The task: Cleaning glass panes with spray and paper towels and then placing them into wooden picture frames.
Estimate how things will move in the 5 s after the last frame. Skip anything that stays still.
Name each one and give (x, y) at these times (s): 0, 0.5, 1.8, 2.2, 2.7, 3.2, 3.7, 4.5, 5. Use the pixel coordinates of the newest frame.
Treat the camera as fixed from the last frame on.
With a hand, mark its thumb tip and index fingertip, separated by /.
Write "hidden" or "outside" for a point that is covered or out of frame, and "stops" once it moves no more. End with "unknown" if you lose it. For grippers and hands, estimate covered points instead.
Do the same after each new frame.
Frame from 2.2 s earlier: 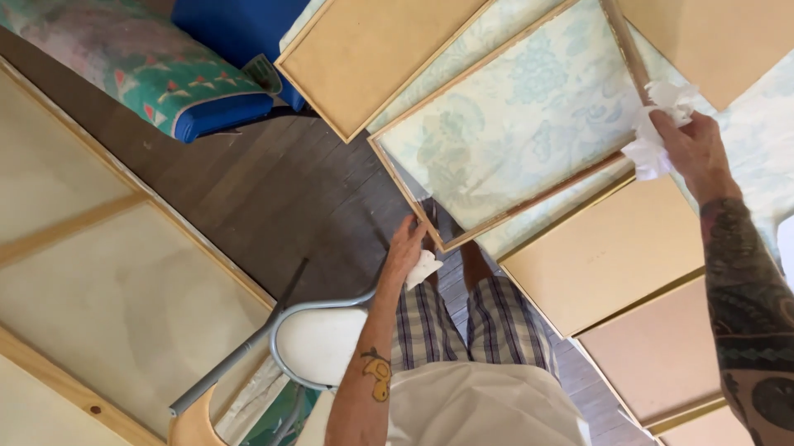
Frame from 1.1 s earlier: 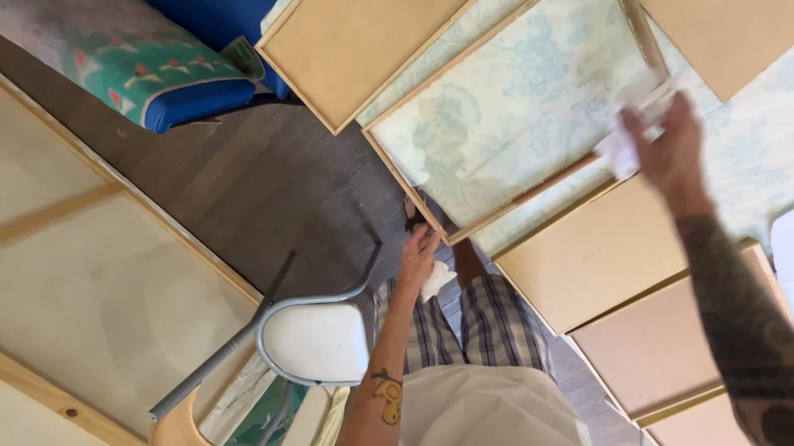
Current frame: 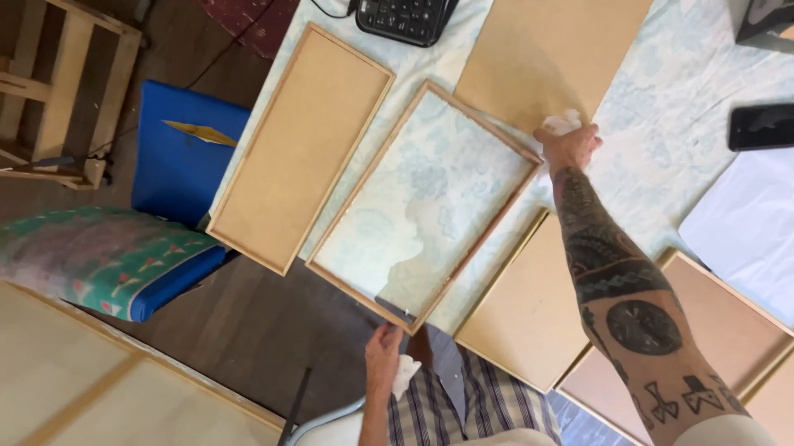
large brown backing board: (552, 56) (564, 50) (419, 230) (416, 231) (414, 226) (422, 212) (427, 203) stops
crumpled white paper towel: (561, 126) (631, 113) (445, 323) (440, 312) (441, 304) (446, 298) (434, 312) (439, 324) (434, 320)
crumpled white paper towel: (404, 374) (413, 367) outside outside outside (335, 330) (328, 307) (332, 315) (333, 307)
left hand: (400, 325)/(397, 323) (401, 323)/(391, 317) (335, 407)/(337, 402) (336, 412)/(339, 407) (342, 398)/(339, 378) (340, 292)/(310, 263) (335, 272)/(317, 248) (331, 280)/(319, 256) (326, 273)/(321, 259)
right hand: (536, 133)/(584, 129) (605, 103)/(616, 111) (428, 313)/(441, 304) (426, 305)/(436, 305) (430, 302)/(440, 303) (431, 299)/(457, 278) (423, 325)/(449, 280) (421, 339)/(445, 305) (416, 323)/(444, 302)

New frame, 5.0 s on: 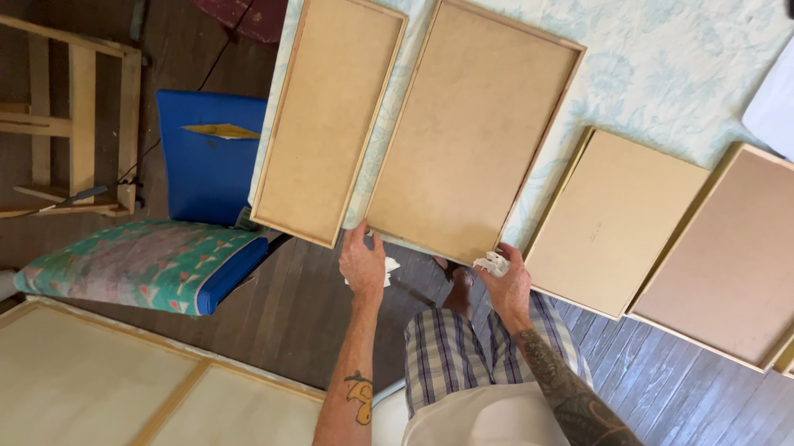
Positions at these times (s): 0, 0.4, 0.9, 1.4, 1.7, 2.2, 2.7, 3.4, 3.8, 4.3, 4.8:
large brown backing board: (474, 130) (472, 134) (472, 137) (403, 284) (442, 244) (476, 156) (478, 139) (474, 133) stops
crumpled white paper towel: (493, 264) (492, 261) (519, 262) (598, 263) (586, 280) (528, 224) (529, 208) (494, 258) stops
crumpled white paper towel: (388, 269) (380, 255) (380, 280) (199, 392) (224, 343) (420, 334) (454, 302) (335, 265) (375, 257) stops
left hand: (375, 237)/(367, 224) (373, 221)/(364, 221) (377, 225)/(379, 221) (267, 303)/(295, 273) (235, 252)/(200, 197) (414, 281)/(407, 272) (446, 255)/(431, 247) (376, 234)/(365, 208) (379, 225)/(367, 208) (377, 227)/(373, 203) (374, 224)/(371, 203)
right hand: (474, 269)/(498, 244) (472, 267)/(496, 245) (499, 259)/(518, 234) (602, 251)/(562, 246) (568, 288)/(557, 269) (506, 210)/(513, 224) (509, 199)/(518, 208) (477, 271)/(507, 225) (481, 266)/(505, 230) (484, 265)/(505, 218) (484, 265)/(505, 218)

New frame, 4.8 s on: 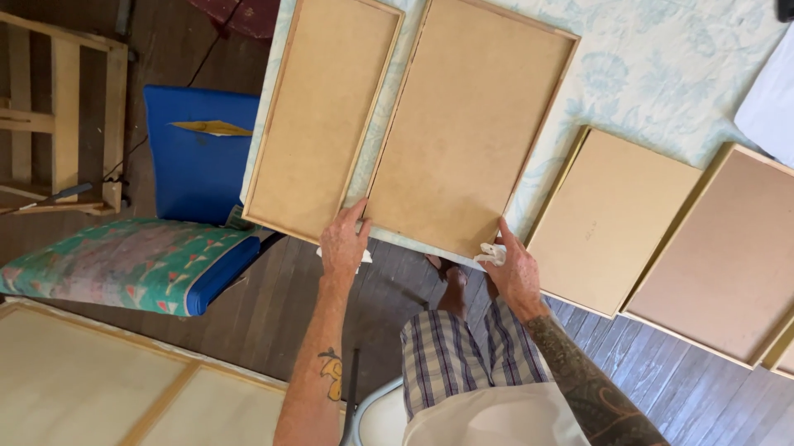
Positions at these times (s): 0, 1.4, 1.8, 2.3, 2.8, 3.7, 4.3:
crumpled white paper towel: (491, 254) (489, 248) (489, 248) (488, 249) (489, 250) (478, 247) (564, 277)
crumpled white paper towel: (365, 256) (375, 256) (372, 248) (374, 243) (371, 245) (362, 250) (542, 284)
left hand: (369, 223)/(366, 201) (369, 221)/(360, 208) (369, 217)/(362, 206) (367, 214)/(360, 206) (368, 217)/(360, 208) (355, 215)/(352, 210) (529, 242)/(535, 244)
right hand: (481, 264)/(501, 217) (473, 254)/(502, 220) (473, 258)/(503, 220) (475, 259)/(501, 220) (476, 262)/(503, 220) (468, 262)/(496, 214) (547, 271)/(548, 258)

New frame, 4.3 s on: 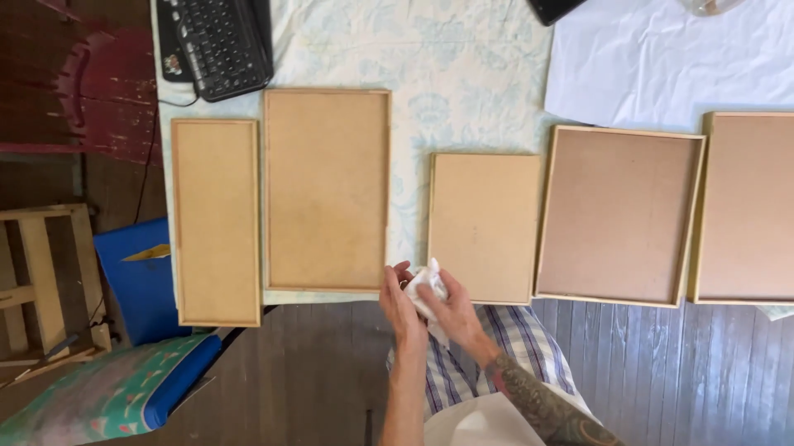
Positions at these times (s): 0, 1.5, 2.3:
small tan backing board: (485, 228) (474, 221) (500, 58)
crumpled white paper towel: (429, 285) (521, 169) (638, 104)
left hand: (394, 265)/(406, 264) (525, 293)/(494, 265) (487, 297)/(470, 295)
right hand: (402, 286)/(420, 272) (509, 167)/(507, 153) (599, 91)/(602, 84)

